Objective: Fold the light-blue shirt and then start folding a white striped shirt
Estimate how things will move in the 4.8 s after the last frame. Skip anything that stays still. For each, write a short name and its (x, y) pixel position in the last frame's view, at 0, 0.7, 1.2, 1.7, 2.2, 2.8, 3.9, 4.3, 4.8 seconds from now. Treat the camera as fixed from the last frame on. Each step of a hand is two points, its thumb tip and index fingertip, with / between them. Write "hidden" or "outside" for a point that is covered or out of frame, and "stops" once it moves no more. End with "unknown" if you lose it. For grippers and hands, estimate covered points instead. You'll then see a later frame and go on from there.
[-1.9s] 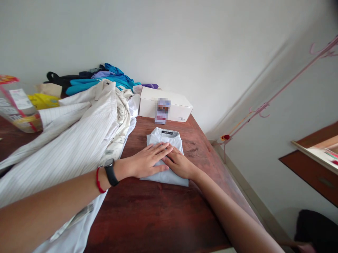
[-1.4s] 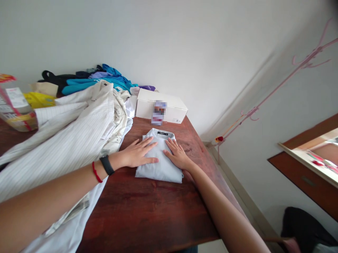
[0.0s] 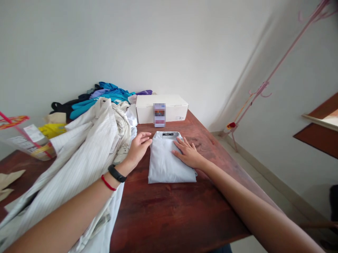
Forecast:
light-blue folded shirt: (170, 158) (183, 142) (193, 135) (191, 132) stops
left hand: (153, 140)/(151, 136) (155, 142)/(157, 140) (157, 145)/(159, 144) (159, 148)/(162, 149) (162, 151)/(165, 152) (163, 154)/(166, 154) (160, 152)/(168, 152) (160, 155)/(168, 152) (159, 153)/(168, 140)
right hand: (172, 152)/(172, 142) (175, 160)/(176, 142) (197, 150)/(191, 137) (196, 147)/(190, 134) (192, 145)/(189, 133) (167, 164)/(160, 154) (167, 166)/(160, 155) (166, 167)/(161, 157) (165, 161)/(160, 154)

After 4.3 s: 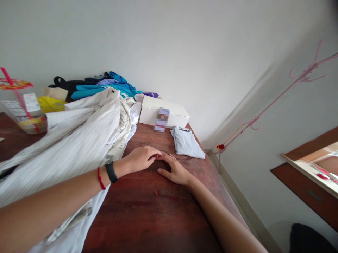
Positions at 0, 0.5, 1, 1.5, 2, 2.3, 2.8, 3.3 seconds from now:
left hand: (155, 157)/(163, 157) (155, 155)/(167, 145) (157, 150)/(166, 143) (158, 148)/(165, 145) (157, 152)/(164, 145) (157, 150)/(164, 147) (156, 148)/(162, 149) (161, 150)/(162, 155)
right hand: (158, 171)/(155, 160) (161, 165)/(156, 157) (167, 160)/(159, 152) (168, 160)/(158, 152) (167, 164)/(157, 152) (167, 163)/(157, 152) (168, 161)/(158, 157) (185, 144)/(176, 159)

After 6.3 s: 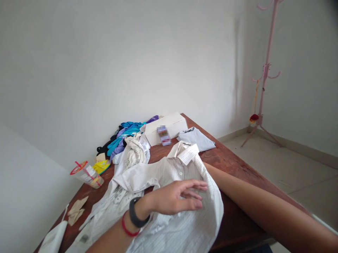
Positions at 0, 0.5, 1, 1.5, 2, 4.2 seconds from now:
white striped shirt: hidden hidden (168, 207) (174, 208) (163, 219) (178, 249)
left hand: (207, 207)/(211, 186) (137, 200)/(138, 191) (140, 228)/(141, 215) (138, 220)/(140, 220) (136, 221)/(140, 221) (135, 243)/outside

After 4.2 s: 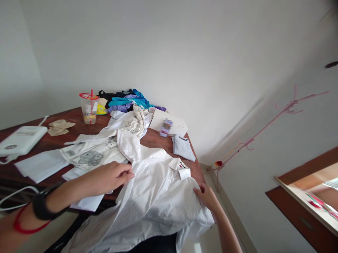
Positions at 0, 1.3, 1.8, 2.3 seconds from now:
white striped shirt: (153, 197) (157, 191) stops
left hand: (133, 176)/(125, 183) (150, 154)/(145, 151) (171, 159)/(171, 152) (183, 159)/(179, 159)

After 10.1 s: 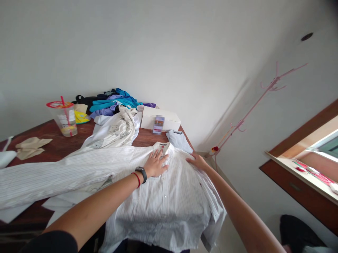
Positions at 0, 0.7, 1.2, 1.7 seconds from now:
white striped shirt: (161, 191) (161, 193) (162, 194) (159, 200)
right hand: (187, 159)/(188, 159) (234, 195)/(228, 192) (244, 169)/(237, 163) (175, 160)/(170, 154)

